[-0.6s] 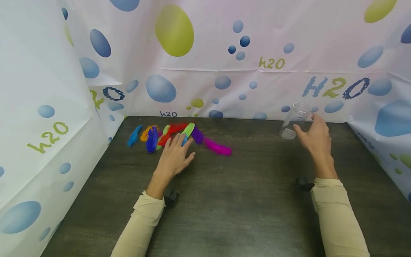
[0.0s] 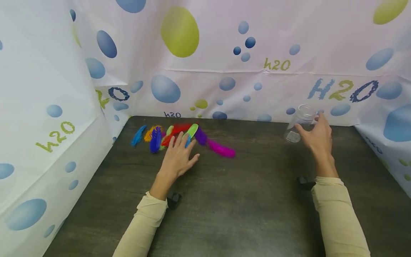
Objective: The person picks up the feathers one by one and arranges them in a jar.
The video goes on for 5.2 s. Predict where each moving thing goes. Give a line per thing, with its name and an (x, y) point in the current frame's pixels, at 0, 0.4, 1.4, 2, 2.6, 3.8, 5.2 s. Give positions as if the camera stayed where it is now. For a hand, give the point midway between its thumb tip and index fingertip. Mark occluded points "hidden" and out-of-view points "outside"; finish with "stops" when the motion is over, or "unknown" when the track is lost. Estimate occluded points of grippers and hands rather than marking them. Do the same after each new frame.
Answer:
clear jar: (300, 124) (301, 123) (300, 124) (300, 124) (299, 127) (298, 128) (295, 133)
right hand: (310, 117) (308, 116) (302, 117) (298, 118) (293, 124) (291, 126) (287, 131)

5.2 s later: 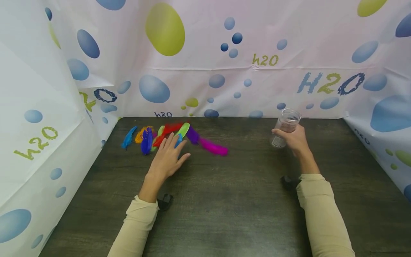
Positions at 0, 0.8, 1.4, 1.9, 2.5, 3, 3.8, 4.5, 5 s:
clear jar: (285, 128) (284, 129) (284, 129) (284, 129) (279, 130) (274, 133) (273, 134) (271, 134) (268, 136)
right hand: (278, 127) (277, 125) (276, 126) (276, 127) (272, 128) (268, 131) (267, 130) (264, 128) (261, 130)

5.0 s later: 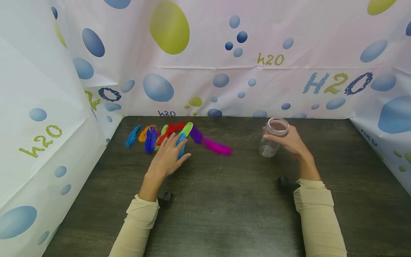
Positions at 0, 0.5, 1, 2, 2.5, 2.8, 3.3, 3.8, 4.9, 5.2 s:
clear jar: (273, 137) (269, 140) (262, 141) (256, 143) (251, 146) (249, 147) (244, 150) (239, 150) (230, 154) (229, 153)
right hand: (265, 131) (261, 134) (254, 138) (247, 141) (242, 144) (240, 146) (235, 149) (230, 150) (220, 154) (220, 154)

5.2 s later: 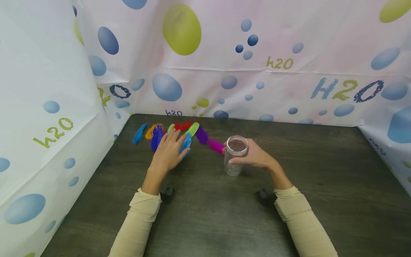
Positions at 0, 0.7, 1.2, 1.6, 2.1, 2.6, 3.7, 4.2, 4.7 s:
left hand: (187, 142) (186, 143) (176, 138) (174, 132) (175, 124) (171, 122) (171, 125) (167, 118) (164, 115)

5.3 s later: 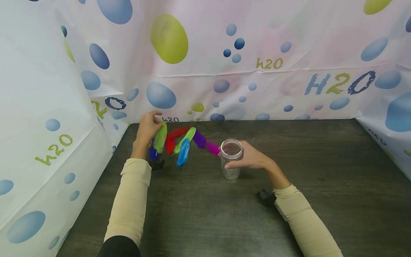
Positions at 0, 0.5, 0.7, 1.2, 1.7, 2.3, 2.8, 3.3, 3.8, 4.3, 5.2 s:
lime green feather: (161, 138) (165, 138) (169, 137) (182, 134) (183, 135) (184, 134) (194, 134) (206, 129) (216, 124) (228, 140) (231, 154)
left hand: (160, 119) (167, 119) (171, 116) (174, 116) (175, 115) (178, 112) (182, 113) (192, 109) (204, 104) (221, 120) (223, 125)

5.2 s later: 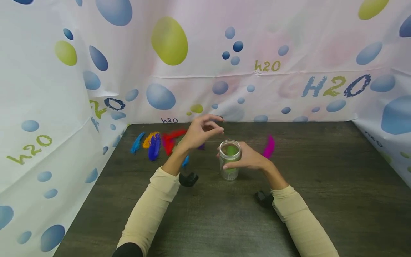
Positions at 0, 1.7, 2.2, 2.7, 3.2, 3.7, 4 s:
clear jar: (229, 160) (235, 164) (239, 166) stops
lime green feather: (231, 156) (236, 162) (239, 163) stops
magenta feather: (269, 147) (269, 147) (269, 147) (252, 132) (223, 128) (221, 134) (222, 132)
left hand: (223, 126) (254, 153) unknown
right hand: (220, 160) (225, 166) (228, 168) (230, 169) (230, 167) stops

